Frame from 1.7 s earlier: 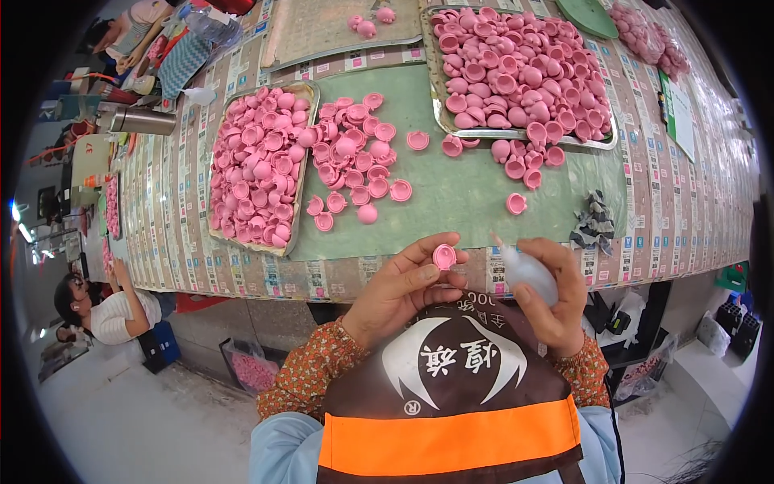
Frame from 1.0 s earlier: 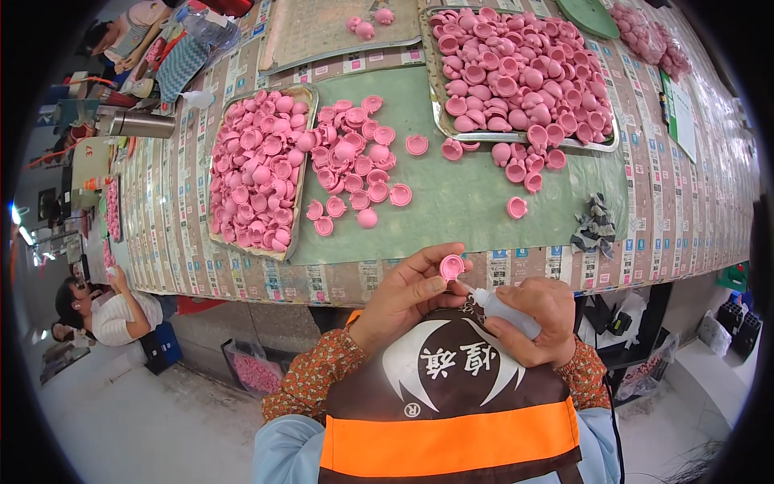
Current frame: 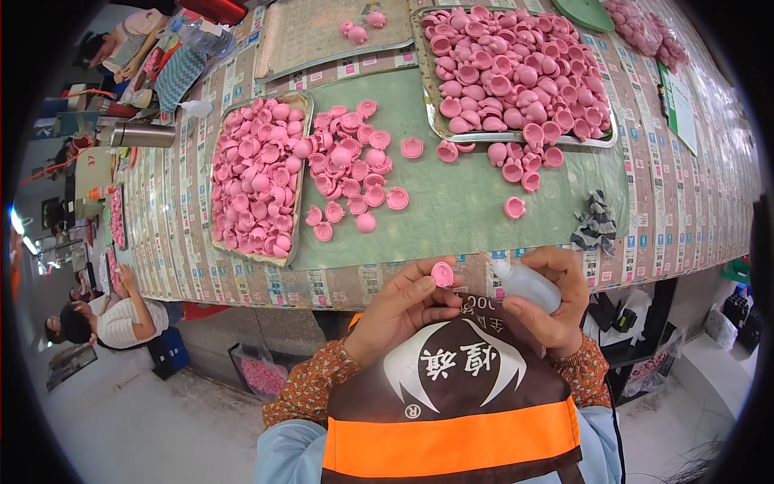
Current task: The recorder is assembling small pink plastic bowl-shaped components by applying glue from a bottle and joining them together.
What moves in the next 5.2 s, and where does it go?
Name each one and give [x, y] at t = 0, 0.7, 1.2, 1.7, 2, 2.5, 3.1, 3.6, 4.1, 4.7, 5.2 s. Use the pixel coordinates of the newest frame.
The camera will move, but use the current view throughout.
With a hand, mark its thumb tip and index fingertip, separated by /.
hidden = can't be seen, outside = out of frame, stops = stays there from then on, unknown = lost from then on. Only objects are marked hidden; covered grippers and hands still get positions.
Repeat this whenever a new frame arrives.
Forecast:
pink plastic half-shell: [443, 275] [425, 248] [450, 249] [454, 256] [453, 255] [451, 254] [451, 254] [451, 255] [450, 255] [454, 260] [455, 262]
translucent glue bottle: [527, 286] [535, 295] [523, 301] [512, 303] [510, 303] [520, 306] [519, 306] [517, 304] [516, 306] stops
left hand: [429, 278]/[449, 260] [412, 260]/[429, 221] [426, 252]/[463, 230] [436, 259]/[465, 239] unknown
right hand: [507, 308]/[528, 260] [514, 324]/[536, 272] [503, 318]/[523, 278] [491, 318]/[507, 282] [490, 317]/[505, 282] [497, 320]/[513, 286] [496, 318]/[512, 285] [494, 318]/[510, 286] [494, 314]/[511, 289] [493, 316]/[510, 285] [488, 318]/[505, 289]

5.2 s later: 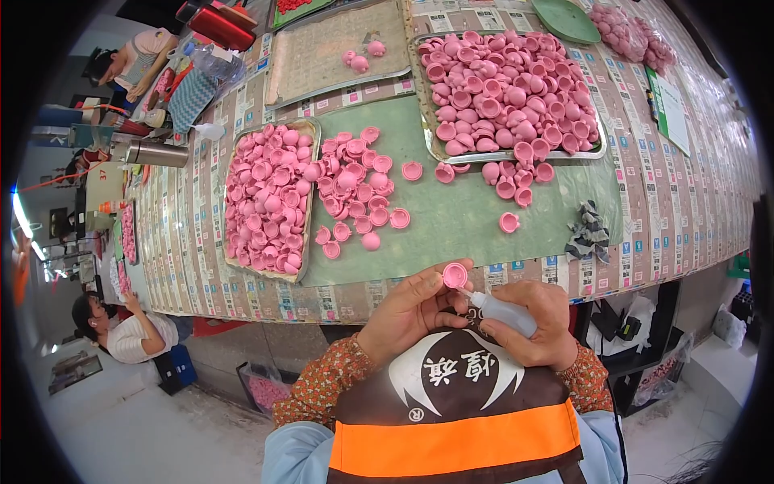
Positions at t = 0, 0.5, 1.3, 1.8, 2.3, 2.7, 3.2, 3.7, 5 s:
translucent glue bottle: [505, 313] [583, 247] [629, 203] stops
black and grey checked rag: [589, 232] [589, 232] [589, 232] [566, 245] [484, 273] [524, 263] [531, 266] [576, 224] [586, 233]
right hand: [486, 326]/[500, 298] [575, 254]/[594, 219] [635, 210]/[653, 205] [563, 252]/[568, 234] [486, 302]/[472, 286] [525, 276]/[522, 260] [537, 258]/[532, 242] [563, 234]/[573, 212] [522, 248]/[524, 224]

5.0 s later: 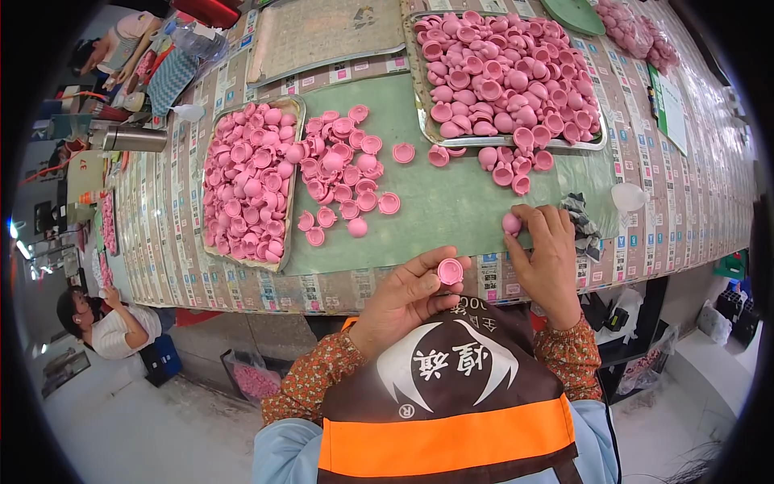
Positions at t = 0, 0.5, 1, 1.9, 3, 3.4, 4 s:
pink plastic half-shell: [512, 223] [511, 226] [509, 225] [467, 279] stops
left hand: [434, 275]/[451, 248] [437, 273]/[452, 249] [441, 273]/[454, 250] [456, 291]/[456, 265] stops
right hand: [517, 237]/[521, 213] [514, 237]/[522, 222] [512, 231]/[525, 223] [477, 293]/[482, 270] stops

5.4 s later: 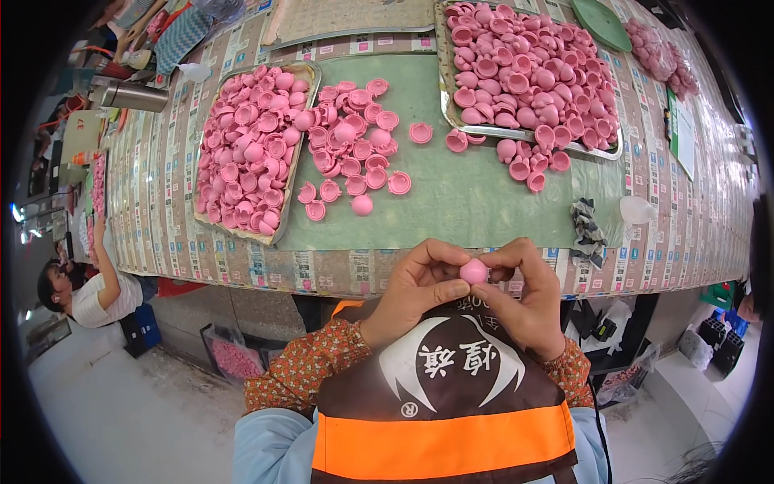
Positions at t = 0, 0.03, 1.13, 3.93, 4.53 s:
pink plastic half-shell: [476, 272] [475, 271] [463, 268] [462, 278] [461, 277]
left hand: [464, 288]/[463, 260] [464, 287]/[463, 257] [452, 283]/[455, 252] [451, 285]/[444, 259] [452, 284]/[445, 259]
right hand: [475, 290]/[484, 265] [475, 288]/[484, 264] [468, 280]/[475, 253] [460, 288]/[468, 273] [459, 288]/[467, 273]

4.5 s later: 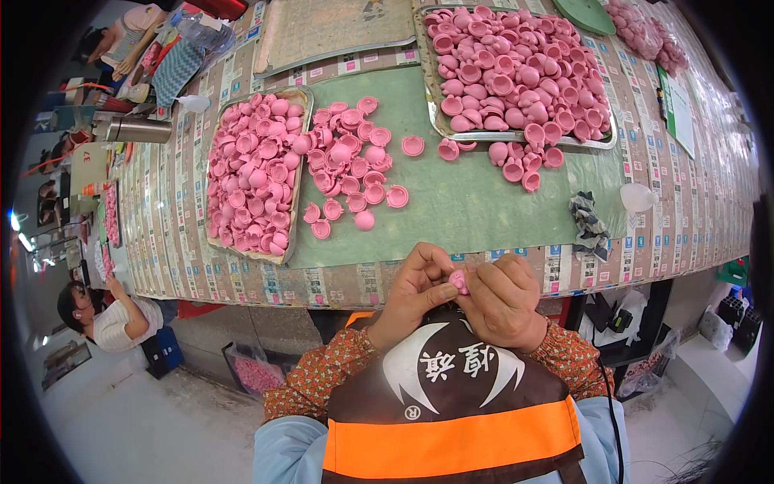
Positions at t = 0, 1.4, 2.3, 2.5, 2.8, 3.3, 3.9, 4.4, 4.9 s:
pink plastic half-shell: [457, 281] [458, 258] [385, 60] [348, 35] [353, 36] [363, 38] stops
translucent glue bottle: [637, 197] [637, 197] [637, 197] [637, 197] [637, 197] [637, 199] [519, 255] [503, 267] [523, 291]
pink plastic half-shell: [461, 282] [465, 258] [390, 63] [352, 36] [356, 36] [365, 38] stops
pink plastic half-shell: [412, 145] [412, 145] [412, 145] [412, 145] [412, 145] [418, 153] [478, 252] [475, 286] [450, 259]
left hand: [455, 289]/[447, 265] [446, 256]/[454, 241] [381, 58]/[383, 58] [364, 31]/[353, 30] [361, 35]/[349, 32] [420, 152]/[417, 140] [472, 250]/[486, 233] [462, 272]/[471, 260] [441, 266]/[459, 239]
right hand: [462, 292]/[467, 277] [462, 271]/[471, 242] [573, 230]/[596, 206] [636, 242]/[656, 229] [639, 226]/[659, 217] [629, 199]/[640, 195] [490, 269]/[513, 226] [480, 277]/[489, 243] [508, 308]/[521, 268]

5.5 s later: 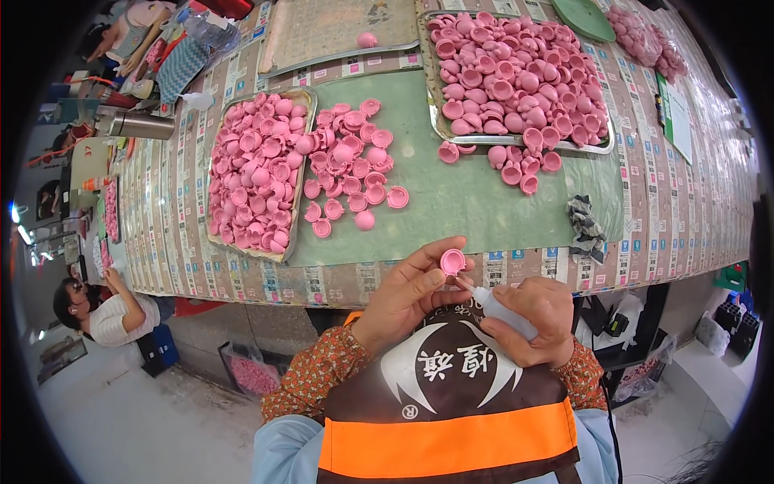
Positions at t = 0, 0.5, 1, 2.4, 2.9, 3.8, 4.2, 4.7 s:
translucent glue bottle: [507, 312] [505, 308] [535, 283] [521, 307] [505, 308] [506, 306] [507, 305] [529, 294]
pink plastic half-shell: [452, 261] [454, 264] [435, 259] [432, 255] [439, 259] [438, 259] [437, 263] [428, 259]
left hand: [440, 270]/[458, 239] [446, 273]/[461, 245] [432, 269]/[441, 241] [422, 261]/[442, 234] [433, 269]/[446, 239] [435, 273]/[444, 240] [442, 281]/[446, 241] [427, 272]/[436, 237]
right hand: [485, 323]/[498, 292] [485, 320]/[497, 291] [512, 306]/[534, 256] [489, 317]/[510, 281] [476, 325]/[494, 293] [478, 322]/[496, 290] [482, 319]/[499, 285] [500, 314]/[519, 266]

